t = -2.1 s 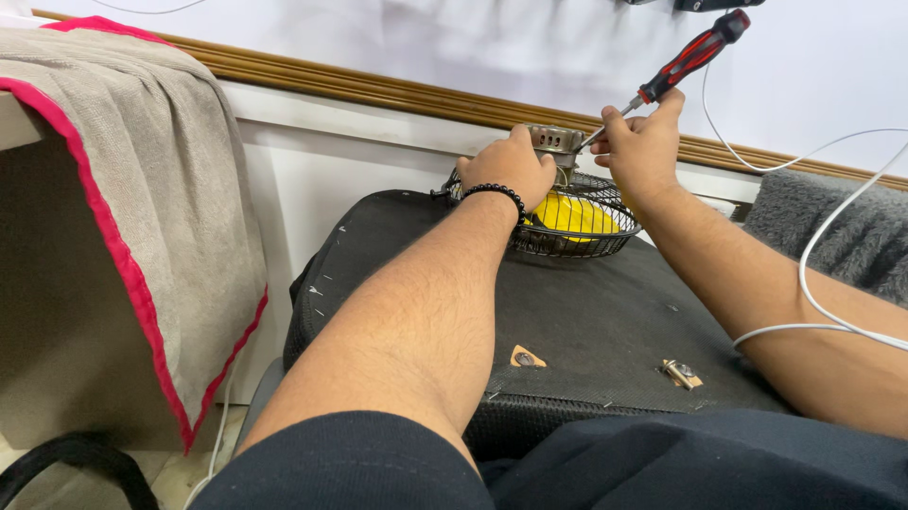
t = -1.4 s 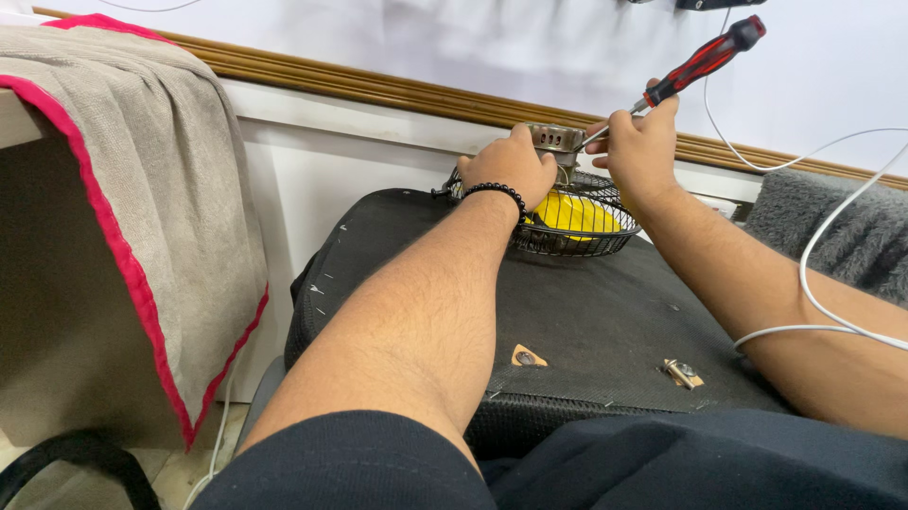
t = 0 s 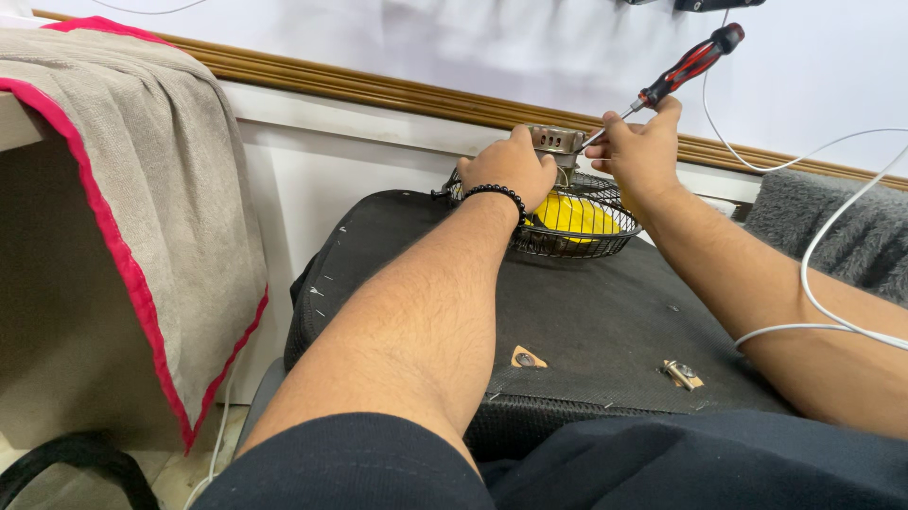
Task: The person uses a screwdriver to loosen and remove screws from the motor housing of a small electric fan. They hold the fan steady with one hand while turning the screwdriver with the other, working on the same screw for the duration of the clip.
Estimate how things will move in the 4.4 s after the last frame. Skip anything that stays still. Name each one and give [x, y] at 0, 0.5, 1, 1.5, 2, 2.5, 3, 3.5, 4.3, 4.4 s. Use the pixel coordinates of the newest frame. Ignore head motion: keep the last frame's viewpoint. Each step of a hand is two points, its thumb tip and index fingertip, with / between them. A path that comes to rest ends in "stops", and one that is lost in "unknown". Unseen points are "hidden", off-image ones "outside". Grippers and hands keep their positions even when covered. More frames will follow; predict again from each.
red and black screwdriver: [661, 88] [665, 86] [674, 89] [630, 93] [649, 92] [638, 103] [682, 94] [668, 85] stops
right hand: [609, 116]/[645, 101] [612, 117]/[644, 95] [622, 119]/[650, 94] [611, 116]/[635, 95] [639, 101]/[642, 94] [634, 109]/[670, 100] [638, 110]/[670, 91] [627, 108]/[673, 76] [625, 114]/[673, 83] [622, 114]/[677, 85]

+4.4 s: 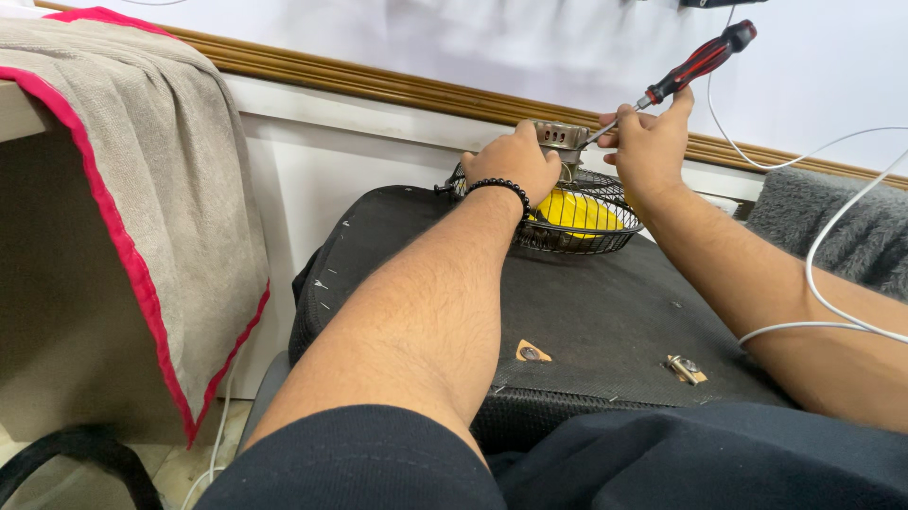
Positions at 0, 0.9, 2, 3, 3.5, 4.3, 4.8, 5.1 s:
left hand: [552, 157]/[526, 138] [549, 153]/[525, 133] [548, 153]/[524, 134] [547, 153]/[520, 133] [548, 152]/[523, 137] [554, 160]/[528, 139] [544, 157]/[523, 121] [549, 158]/[529, 118]
right hand: [625, 110]/[680, 81] [632, 94]/[643, 89] [669, 76]/[642, 86] [639, 66]/[654, 73] [665, 81]/[662, 70] [647, 88]/[646, 80] [659, 90]/[652, 92] [651, 76]/[653, 65]

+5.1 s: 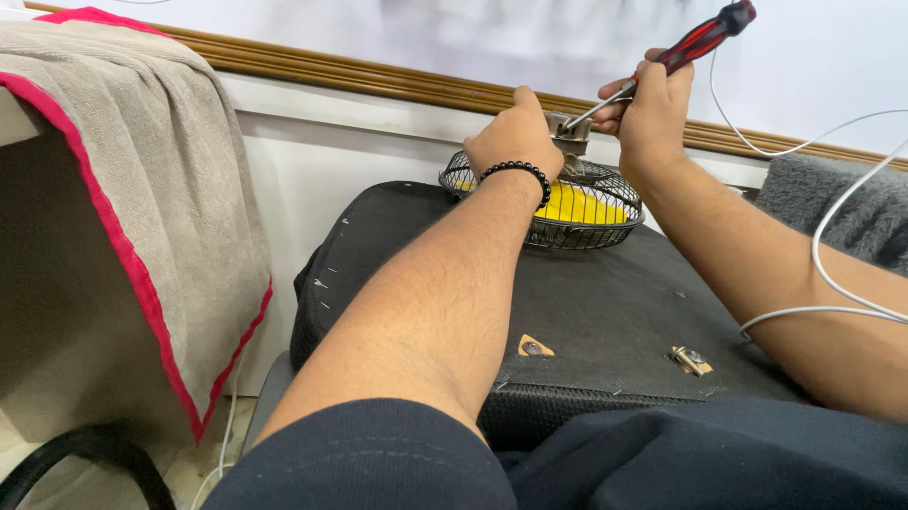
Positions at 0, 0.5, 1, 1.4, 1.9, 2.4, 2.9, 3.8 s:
red and black screwdriver: [658, 67] [644, 71] [651, 75] [654, 72] [623, 84] [630, 80] [625, 83] [621, 81]
left hand: [547, 153]/[526, 113] [565, 157]/[538, 150] [534, 158]/[521, 146] stops
right hand: [648, 68]/[650, 57] [644, 60]/[638, 66] [649, 66]/[643, 72] [649, 64]/[645, 70] [609, 82]/[605, 75] [614, 75]/[614, 71] [608, 95]/[626, 72] [602, 93]/[635, 50]

